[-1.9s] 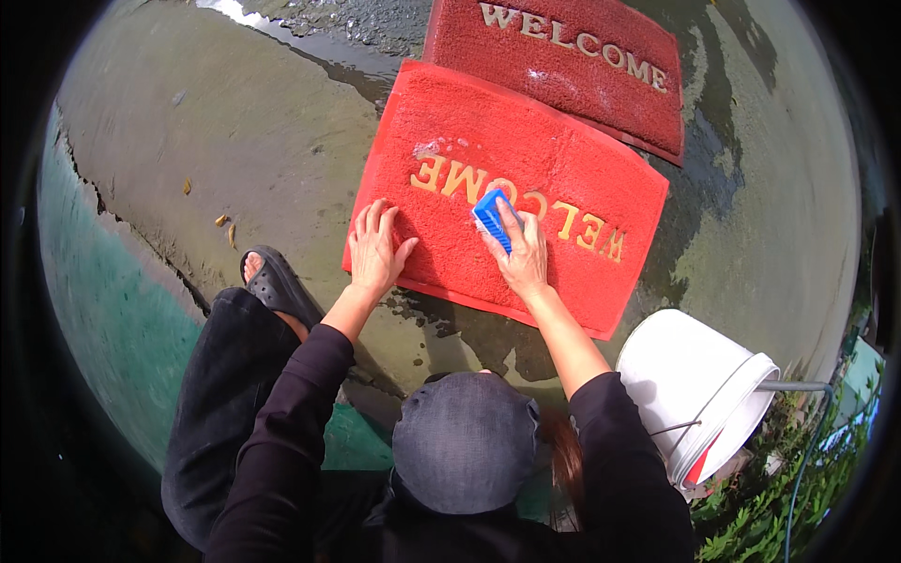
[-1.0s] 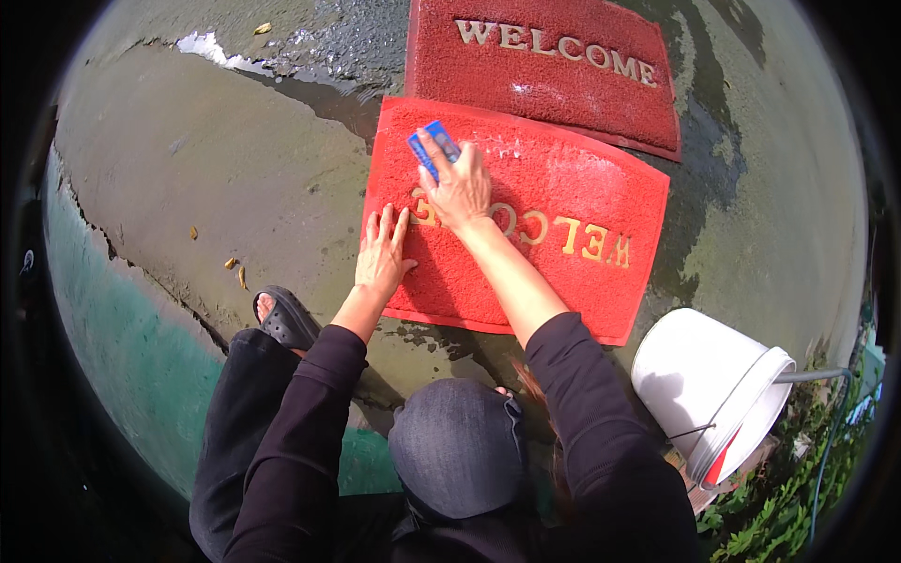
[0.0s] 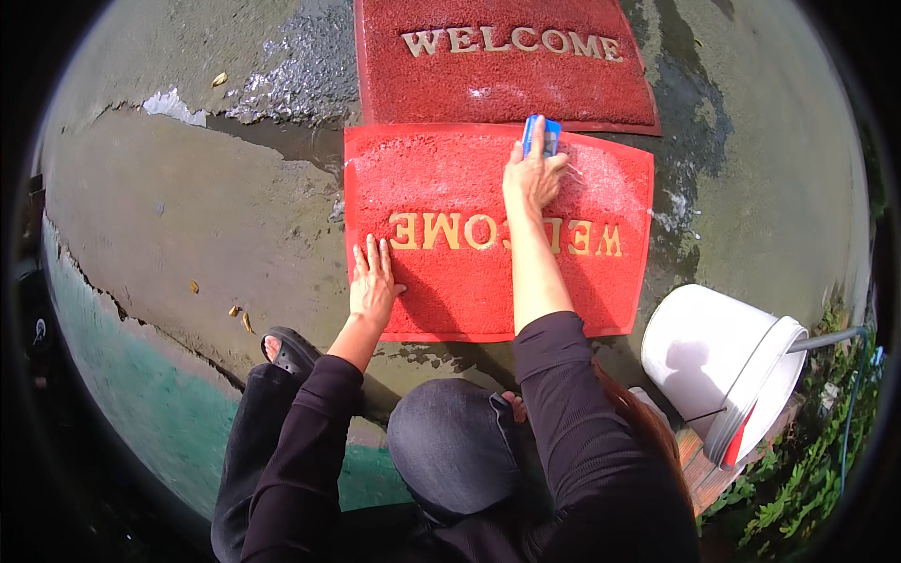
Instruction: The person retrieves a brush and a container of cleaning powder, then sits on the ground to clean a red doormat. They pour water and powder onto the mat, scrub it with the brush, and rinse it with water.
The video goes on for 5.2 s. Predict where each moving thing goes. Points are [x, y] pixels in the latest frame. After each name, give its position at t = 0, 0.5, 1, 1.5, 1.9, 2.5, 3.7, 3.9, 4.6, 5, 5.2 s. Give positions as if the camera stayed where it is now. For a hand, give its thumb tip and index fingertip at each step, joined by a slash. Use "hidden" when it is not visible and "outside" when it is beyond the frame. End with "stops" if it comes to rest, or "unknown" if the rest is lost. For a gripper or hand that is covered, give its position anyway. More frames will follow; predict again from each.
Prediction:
blue and white scrub brush: [542, 138] [609, 169] [641, 155] [673, 219] [357, 153] [368, 139] [611, 270] [647, 231] [470, 286] [591, 264] [461, 283]
left hand: [403, 290]/[381, 241] [394, 293]/[373, 244] [395, 293]/[376, 244] [398, 290]/[381, 241] [400, 303]/[384, 260] [389, 329]/[384, 288] [366, 331]/[373, 290] [375, 324]/[384, 284] [370, 323]/[372, 278] stops
right hand: [518, 148]/[545, 119] [579, 173]/[605, 150] [622, 158]/[644, 140] [657, 213]/[682, 203] [360, 174]/[338, 155] [369, 162]/[346, 138] [600, 280]/[609, 257] [630, 238]/[646, 217] [461, 297]/[460, 275] [568, 267]/[595, 246] [450, 299]/[443, 281]

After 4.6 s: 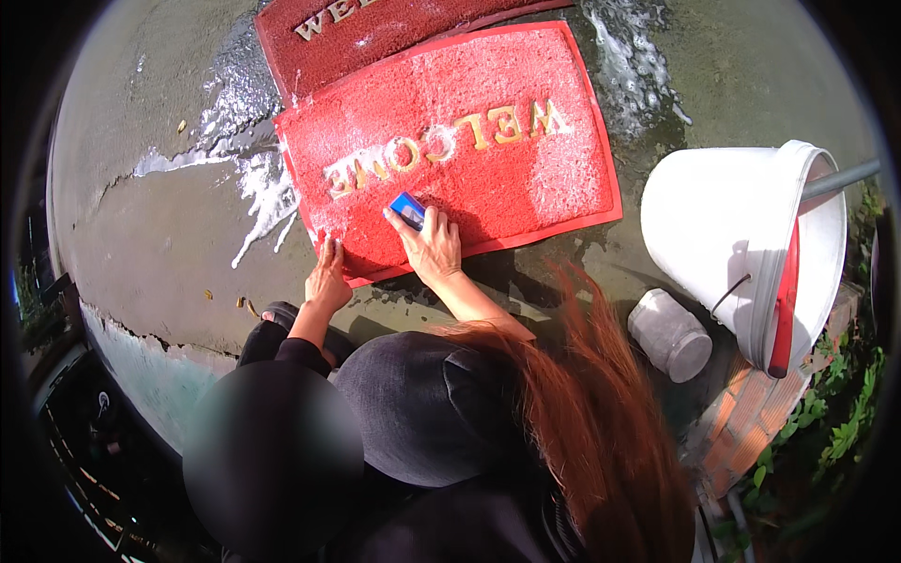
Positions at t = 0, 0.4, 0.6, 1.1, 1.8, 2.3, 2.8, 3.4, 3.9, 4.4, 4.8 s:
blue and white scrub brush: [410, 214] [532, 152] [397, 213] [590, 177] [581, 193] [330, 201] [285, 222] [350, 236] [427, 215] [475, 238] [542, 209]
red plastic water scoop: [787, 297] [787, 297] [787, 297] [787, 297] [787, 297] [787, 297] [780, 258] [796, 292] [779, 371] [594, 319] [636, 322]
left hand: [343, 280]/[334, 239] [342, 280]/[335, 242] [341, 285]/[332, 243] [343, 284]/[334, 245] [320, 264]/[318, 228] [334, 202]/[362, 181] [274, 207]/[301, 210] [355, 257]/[341, 213] [420, 230]/[438, 203] [455, 243]/[487, 237] [517, 213]/[554, 215]
right hand: [409, 228]/[392, 205] [510, 164]/[525, 130] [396, 232]/[374, 215] [575, 188]/[582, 158] [562, 207]/[573, 174] [379, 202]/[379, 185] [790, 299]/[789, 308] [805, 362]/[804, 363] [728, 539]/[744, 511] [609, 428]/[630, 411] [638, 433]/[654, 418]

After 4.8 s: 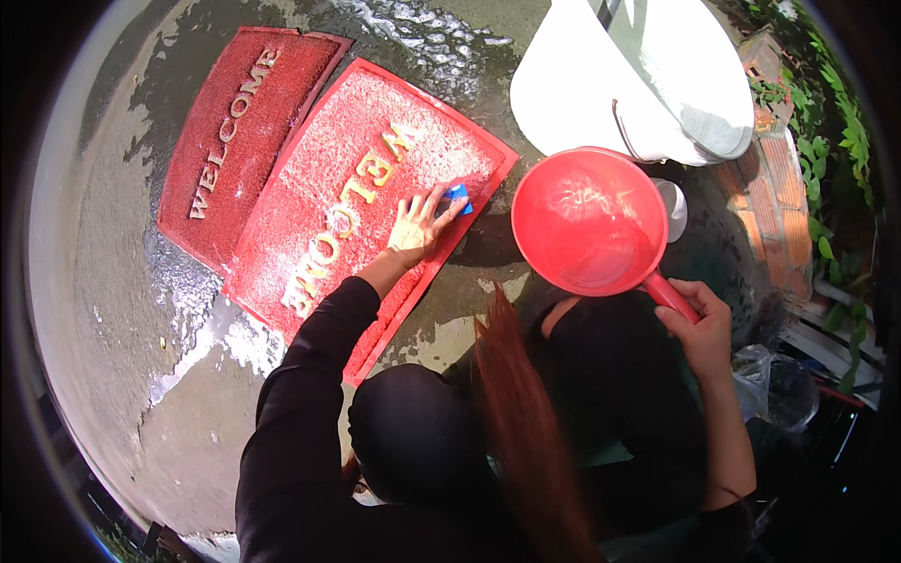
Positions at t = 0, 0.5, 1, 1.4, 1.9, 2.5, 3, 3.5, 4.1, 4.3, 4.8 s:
blue and white scrub brush: [453, 203] [468, 196] [443, 193] [401, 142] [353, 286] [349, 323] [388, 244] [396, 273] [350, 356] [340, 347] [315, 177]
red plastic water scoop: [590, 224] [553, 226] [577, 207] [533, 225] [506, 119] [349, 273] [448, 138] outside [684, 113] stops
left hand: [439, 222]/[464, 200] [468, 222]/[488, 195] [431, 216]/[459, 193] [408, 158]/[418, 134] [353, 304]/[368, 283] [363, 337]/[356, 315] [396, 271]/[407, 245] [388, 294]/[416, 275] [358, 376]/[344, 354] [354, 367]/[335, 342] [349, 348]/[302, 318]
right hand: [661, 311]/[668, 286] [621, 314]/[633, 280] [646, 295]/[658, 265] [620, 307]/[628, 272] [640, 268]/[648, 215] [430, 318]/[390, 301] [574, 232]/[571, 185] [832, 178]/[830, 152] [453, 282]/[390, 234] [366, 360]/[312, 317] [309, 200]/[310, 163]

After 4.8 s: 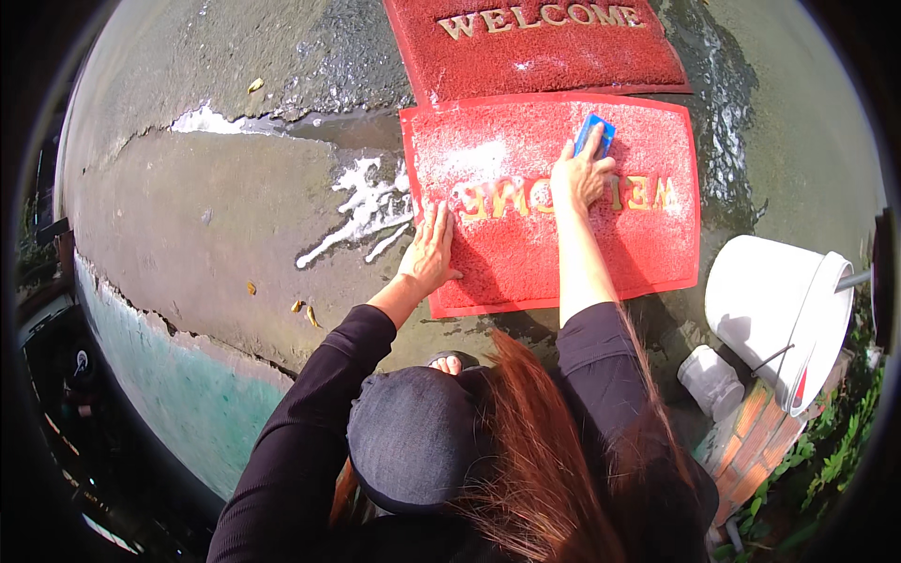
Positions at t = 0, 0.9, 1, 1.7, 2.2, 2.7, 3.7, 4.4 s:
blue and white scrub brush: [593, 139] [466, 128] [613, 103] [685, 182] [697, 203] [585, 195] [468, 280] [537, 215]
left hand: [459, 277]/[449, 214] [453, 282]/[443, 221] [449, 285]/[437, 223] [450, 279]/[442, 219] [450, 277]/[441, 220] [393, 240]/[412, 204] [398, 223]/[424, 200] [393, 220]/[428, 199]
right hand: [566, 145]/[601, 127] [473, 151]/[455, 121] [604, 120]/[611, 88] [667, 190]/[686, 167] [676, 208]/[694, 183] [569, 213]/[582, 178] [476, 300]/[457, 278] [528, 236]/[529, 205]

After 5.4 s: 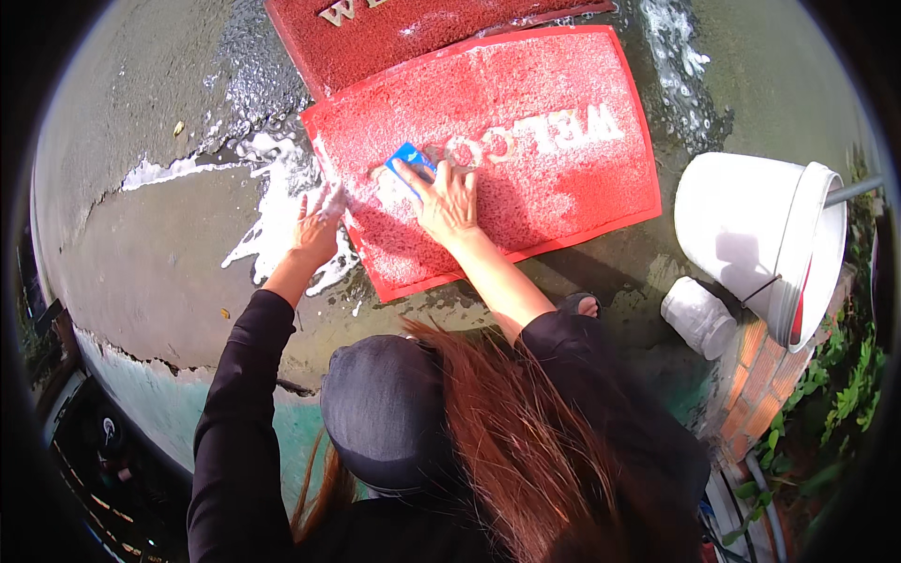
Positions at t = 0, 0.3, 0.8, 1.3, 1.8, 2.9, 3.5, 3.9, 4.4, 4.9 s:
blue and white scrub brush: [414, 169] [638, 121] [636, 59] [462, 49] [584, 169] [635, 200] [563, 198] [594, 171] [530, 180] [392, 180]
left hand: [325, 232]/[345, 198] [328, 237]/[344, 198] [328, 245]/[342, 199] [335, 257]/[337, 201] [322, 242]/[339, 199] [319, 230]/[344, 189] [321, 234]/[340, 189] [322, 230]/[345, 188] [326, 228]/[345, 188] [328, 234]/[346, 199]
right hand: [418, 191]/[398, 163] [614, 123]/[646, 107] [619, 67]/[633, 43] [457, 73]/[449, 36] [557, 176]/[589, 151] [615, 206]/[643, 186] [539, 208]/[568, 182] [580, 190]/[593, 155] [525, 202]/[521, 169] [394, 203]/[378, 168]

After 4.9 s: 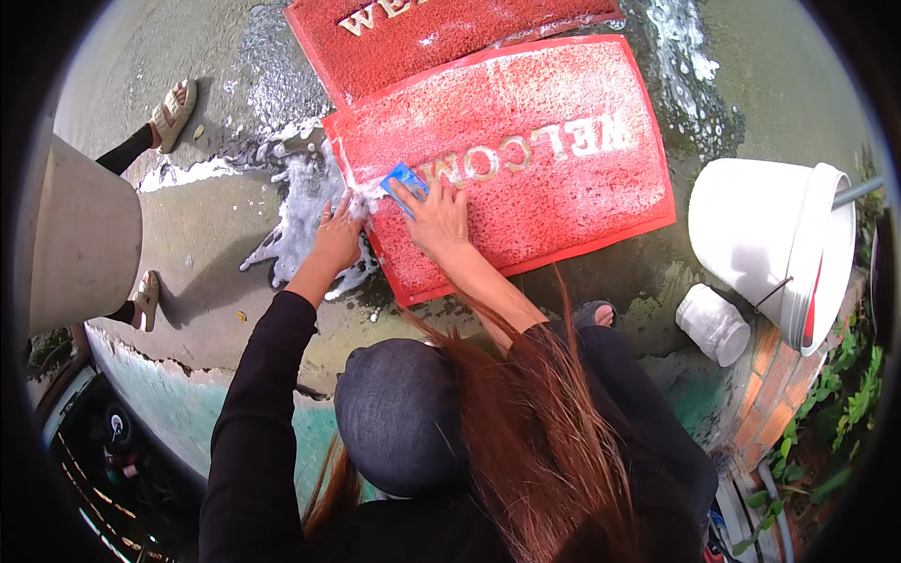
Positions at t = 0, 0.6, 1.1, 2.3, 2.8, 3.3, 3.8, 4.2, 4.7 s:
blue and white scrub brush: [407, 190] [477, 177] [514, 181] [411, 165] [321, 189] [304, 228] [397, 203] [444, 172] [497, 177]
red plastic water scoop: [812, 312] [812, 312] [812, 312] [830, 302] [809, 310] [844, 337] [847, 437] [615, 316] [597, 214]
left hand: [345, 243]/[362, 209] [378, 214]/[386, 186] [515, 167]/[523, 175] [409, 154]/[411, 146] [315, 177]/[325, 175] [300, 217]/[308, 211] [373, 181]/[405, 185] [441, 153]/[439, 152] [505, 199]/[498, 161]
right hand: [410, 213]/[394, 179] [461, 198]/[480, 162] [628, 265]/[642, 277] [811, 284]/[823, 289] [798, 275]/[802, 266] [815, 353]/[827, 321] [804, 462]/[831, 424] [696, 343]/[685, 299] [668, 271]/[648, 229]

